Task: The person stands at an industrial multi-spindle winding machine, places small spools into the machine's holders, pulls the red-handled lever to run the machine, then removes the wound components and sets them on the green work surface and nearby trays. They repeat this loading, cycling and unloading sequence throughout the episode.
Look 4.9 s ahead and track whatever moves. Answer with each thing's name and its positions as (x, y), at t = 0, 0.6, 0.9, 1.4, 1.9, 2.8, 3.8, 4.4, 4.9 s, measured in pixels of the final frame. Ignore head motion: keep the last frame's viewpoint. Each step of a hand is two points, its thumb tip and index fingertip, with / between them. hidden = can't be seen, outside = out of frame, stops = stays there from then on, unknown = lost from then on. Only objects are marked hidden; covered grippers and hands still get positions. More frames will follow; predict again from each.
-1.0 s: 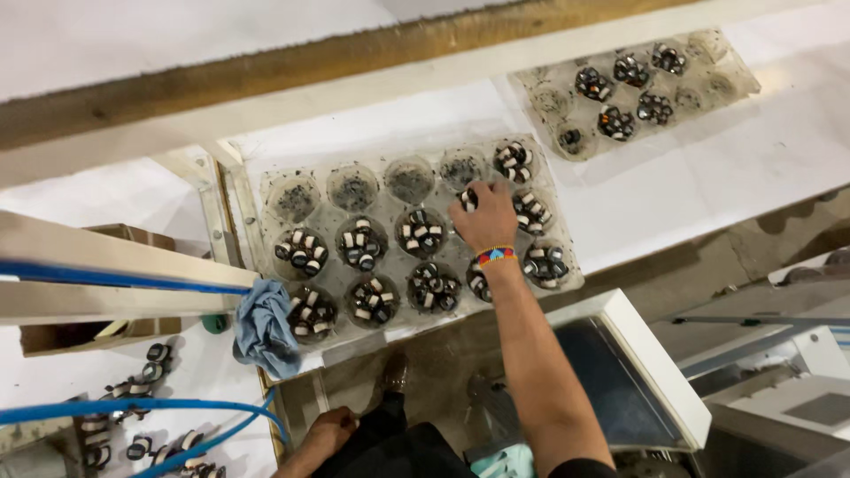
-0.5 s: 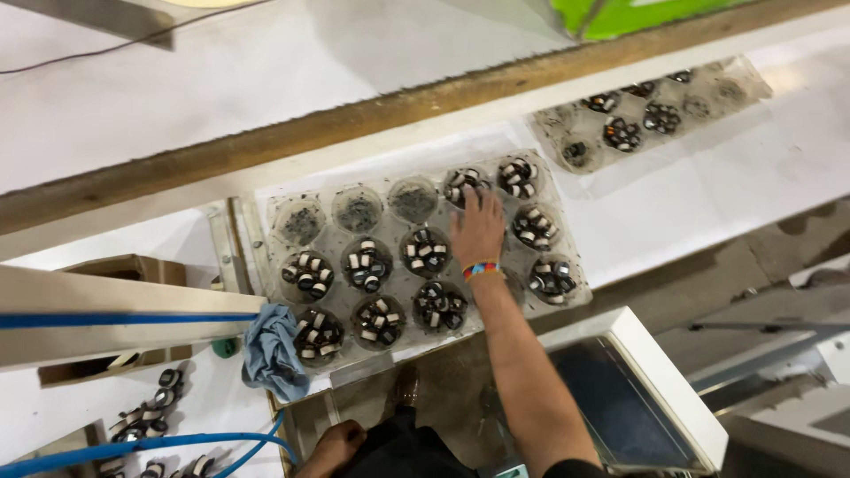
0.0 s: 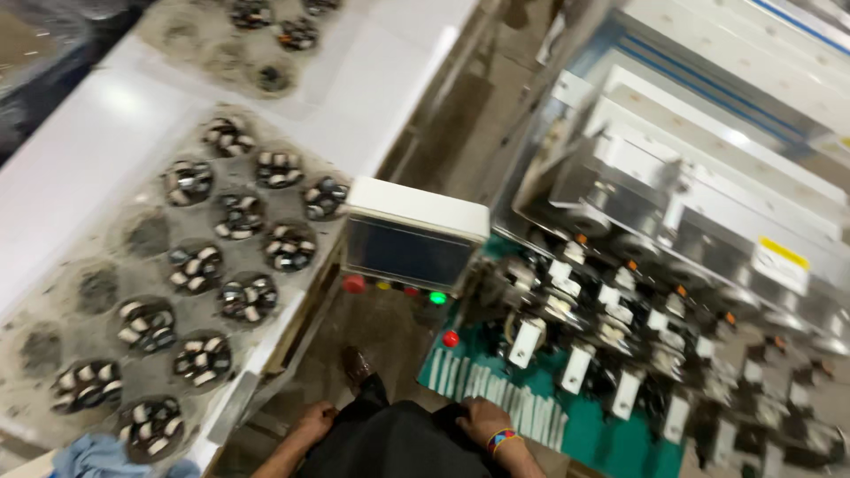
roll of cream masking tape: hidden (535, 334) (571, 415) outside outside hidden outside outside outside
white tape strip: hidden hidden hidden hidden outside (607, 462) stops
left hand: (346, 403)/(342, 402) (449, 435)/(440, 429) (531, 447)/(522, 417) outside/(597, 467) (620, 472)/(615, 463) (621, 459)/(626, 439) (612, 465)/(610, 438) (605, 450)/(602, 441) (595, 462)/(590, 439)
right hand: (455, 418)/(458, 405) (537, 352)/(537, 350) (568, 444)/(571, 432) outside outside outside (585, 475)/outside outside (580, 472)/(569, 477)

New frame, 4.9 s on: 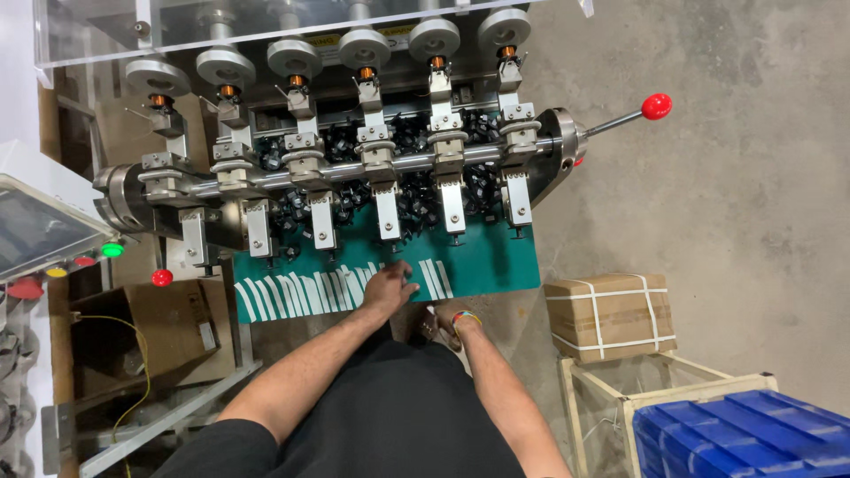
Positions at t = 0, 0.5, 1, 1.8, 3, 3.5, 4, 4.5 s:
roll of cream masking tape: (432, 319) (434, 325) (420, 333) (422, 329) (416, 325) (472, 341) (327, 246) (260, 220)
white tape strip: hidden (423, 309) (419, 282) stops
white tape strip: hidden hidden hidden hidden (406, 294) (396, 280) stops
left hand: (421, 286)/(410, 269) (425, 306)/(417, 299) (413, 254)/(410, 256) (408, 247)/(406, 260) (401, 268)/(397, 253) (342, 325)/(331, 326) (318, 396)/(317, 406) (321, 376)/(326, 364)
right hand: (425, 302)/(423, 312) (419, 321)/(417, 324) (420, 301)/(414, 324) (420, 302)/(410, 322) (408, 299)/(403, 324) (447, 340)/(454, 337) (338, 289)/(320, 265) (462, 345)/(467, 338)

